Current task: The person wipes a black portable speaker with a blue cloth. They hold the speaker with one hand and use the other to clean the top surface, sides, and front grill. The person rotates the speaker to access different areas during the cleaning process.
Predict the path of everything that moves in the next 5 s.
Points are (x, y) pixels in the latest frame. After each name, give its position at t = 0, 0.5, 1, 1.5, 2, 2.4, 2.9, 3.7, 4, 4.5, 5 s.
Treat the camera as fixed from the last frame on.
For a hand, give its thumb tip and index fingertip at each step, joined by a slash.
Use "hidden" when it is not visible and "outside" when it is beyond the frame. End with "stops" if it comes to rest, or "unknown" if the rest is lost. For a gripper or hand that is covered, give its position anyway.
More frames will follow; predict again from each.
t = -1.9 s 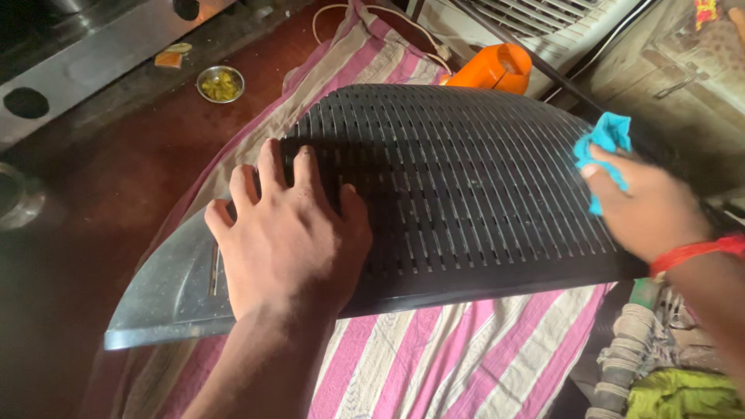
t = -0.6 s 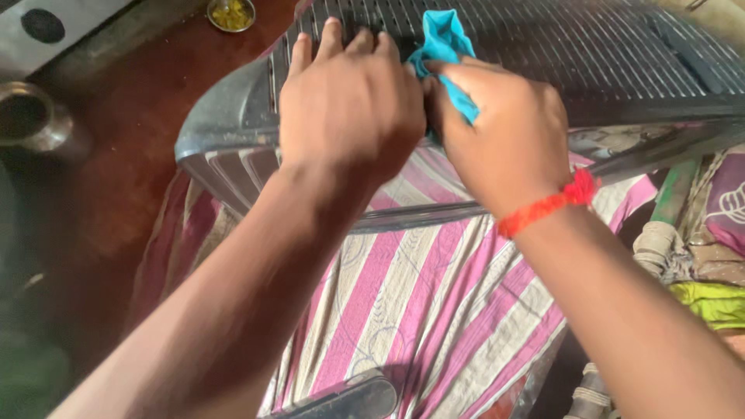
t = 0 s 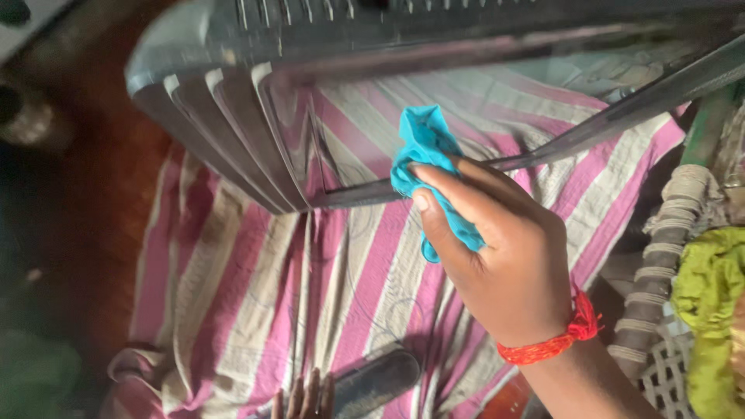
blue cloth: (428, 157) (486, 168) (502, 130) outside outside outside outside outside outside outside outside
long black portable speaker: (343, 393) (337, 397) (379, 361) (423, 264) (430, 121) (373, 63) (410, 38) (359, 87) (353, 57) (428, 89) (434, 53)
left hand: (330, 384)/(330, 368) (343, 409)/(344, 346) (371, 372)/(373, 276) (475, 254)/(416, 163) outside/(430, 11) outside outside/(416, 22) outside/(444, 1) outside outside outside
right hand: (423, 199)/(428, 163) (481, 204)/(480, 169) (493, 166)/(495, 128) outside outside outside outside outside outside outside outside

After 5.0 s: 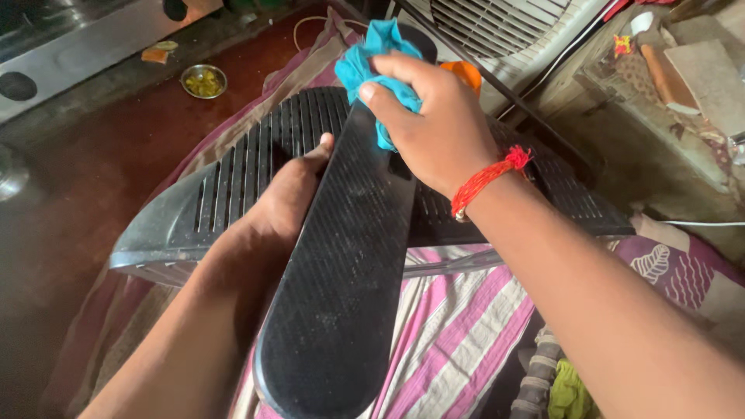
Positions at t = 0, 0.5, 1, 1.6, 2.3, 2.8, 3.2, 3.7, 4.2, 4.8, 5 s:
blue cloth: (376, 72) (398, 52) (289, 238) (293, 165) (380, 44) (284, 130) (174, 336) (268, 284) (368, 271) (349, 276) (366, 301)
long black portable speaker: (355, 227) (353, 218) (377, 184) (374, 157) (374, 209) (350, 225) (353, 184) (358, 171) (330, 191) (306, 204) (297, 219)
left hand: (333, 135)/(378, 153) (332, 123)/(392, 156) (342, 130)/(377, 155) (341, 149)/(374, 154) (349, 138)/(383, 164) (335, 149)/(358, 146) (320, 129)/(369, 146) (305, 139)/(342, 160) (281, 151)/(339, 160) (269, 164)/(329, 176) (250, 173)/(317, 184)
right hand: (370, 97)/(373, 72) (386, 81)/(393, 65) (318, 314)/(295, 264) (309, 232)/(290, 186) (377, 53)/(379, 47) (309, 170)/(295, 144) outside/(180, 382) (227, 374)/(251, 299) (327, 335)/(351, 265) (347, 312)/(353, 276) (373, 277)/(390, 292)

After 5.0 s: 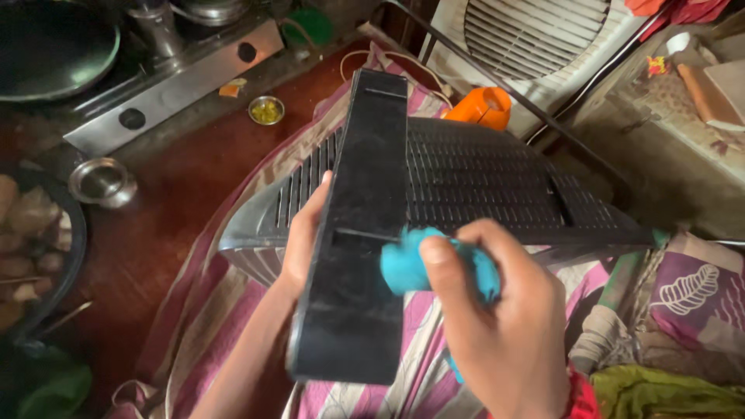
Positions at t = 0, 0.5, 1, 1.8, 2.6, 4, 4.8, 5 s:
blue cloth: (425, 263) (358, 146) (259, 353) (410, 67) (327, 212) (407, 108) (375, 153) (373, 178)
long black portable speaker: (363, 209) (356, 259) (359, 241) (383, 262) (374, 272) (389, 251) (391, 234) (394, 226)
left hand: (330, 171)/(381, 181) (330, 195)/(371, 209) (307, 214)/(343, 211) (345, 219)/(399, 240) (324, 215)/(366, 222) (380, 166)/(392, 188) (371, 168)/(392, 178) (384, 166)/(400, 165)
right hand: (432, 241)/(443, 259) (352, 171)/(350, 151) outside/(268, 384) (416, 77)/(414, 71) (346, 245)/(335, 238) (407, 120)/(401, 108) (375, 186)/(369, 155) (376, 216)/(368, 183)

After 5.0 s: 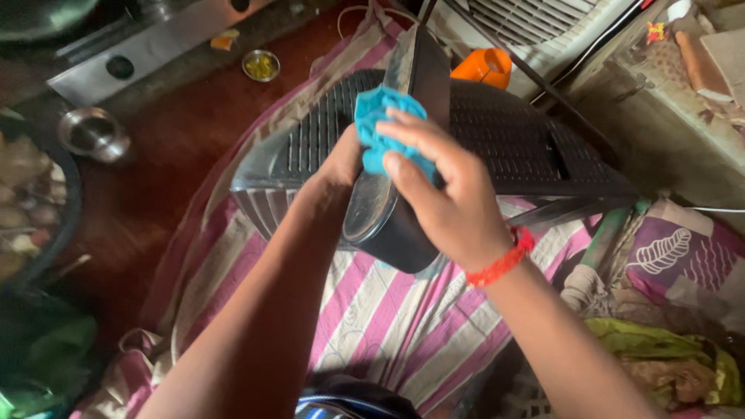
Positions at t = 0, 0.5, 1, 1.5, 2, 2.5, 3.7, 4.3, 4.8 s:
blue cloth: (388, 126) (348, 133) (415, 55) (385, 59) (348, 155) (379, 101) (428, 92) (367, 162) (460, 71)
long black portable speaker: (398, 186) (389, 121) (394, 156) (387, 149) (385, 131) (386, 151) (389, 122) (395, 108) (395, 121)
left hand: (389, 123)/(406, 123) (364, 119)/(377, 128) (380, 109)/(409, 140) (363, 101)/(394, 131) (350, 105)/(382, 134) (368, 105)/(394, 116) (360, 87)/(394, 106) (353, 84)/(388, 132) (368, 93)/(406, 118)
right hand: (392, 164)/(382, 131) (360, 153)/(343, 139) (412, 69)/(407, 56) (396, 78)/(379, 62) (354, 190)/(342, 166) (384, 132)/(373, 114) (417, 105)/(422, 86) (369, 208)/(354, 183) (452, 80)/(451, 71)

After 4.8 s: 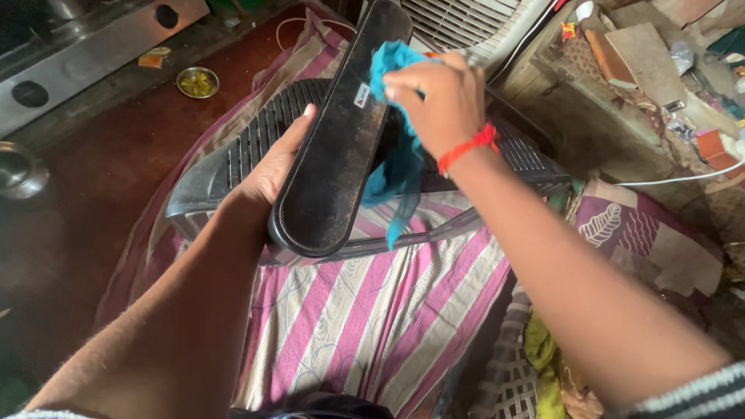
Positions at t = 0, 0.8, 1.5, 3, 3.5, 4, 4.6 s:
blue cloth: (397, 81) (419, 28) (387, 146) (360, 42) (331, 77) (281, 192) (365, 37)
long black portable speaker: (340, 134) (345, 134) (331, 123) (340, 164) (331, 158) (350, 143) (342, 162)
left hand: (310, 108)/(350, 130) (314, 110)/(356, 132) (294, 108)/(341, 126) (316, 127)/(351, 150) (307, 121)/(346, 144) (317, 130)/(352, 148) (315, 133)/(355, 156)
right hand: (390, 91)/(388, 82) outside (369, 164)/(366, 152) (367, 72)/(381, 33) (322, 106)/(322, 80) (285, 220)/(281, 207) (363, 50)/(363, 41)

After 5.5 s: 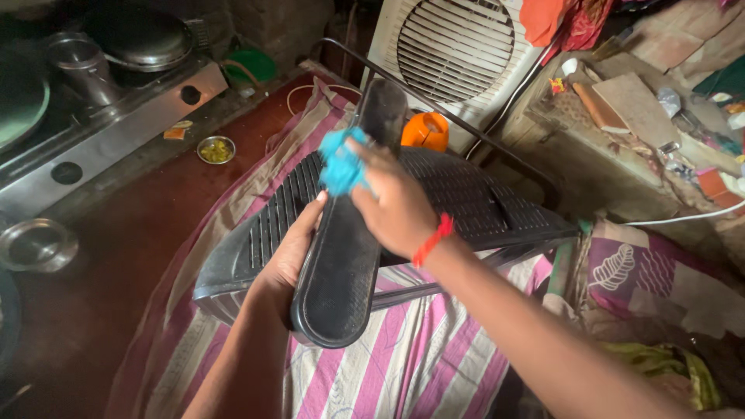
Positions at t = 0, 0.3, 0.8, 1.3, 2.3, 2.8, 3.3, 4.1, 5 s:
blue cloth: (342, 161) (288, 302) (365, 155) (354, 126) (382, 95) (346, 162) (310, 256) (369, 122) (353, 154)
long black portable speaker: (347, 219) (348, 204) (353, 212) (342, 207) (359, 220) (342, 206) (344, 198) (355, 217) (351, 210)
left hand: (325, 192)/(358, 208) (314, 189)/(345, 201) (322, 193)/(361, 212) (310, 186)/(353, 203) (332, 193)/(369, 216) (311, 187)/(348, 204) (305, 184)/(321, 212) (328, 190)/(361, 209) (323, 188)/(353, 209)
right hand: (355, 184)/(338, 163) (322, 331)/(285, 294) (378, 183)/(362, 153) (357, 153)/(348, 131) (383, 118)/(384, 117) (350, 190)/(348, 176) (317, 292)/(311, 247) (366, 141)/(362, 141) (352, 175)/(348, 162)

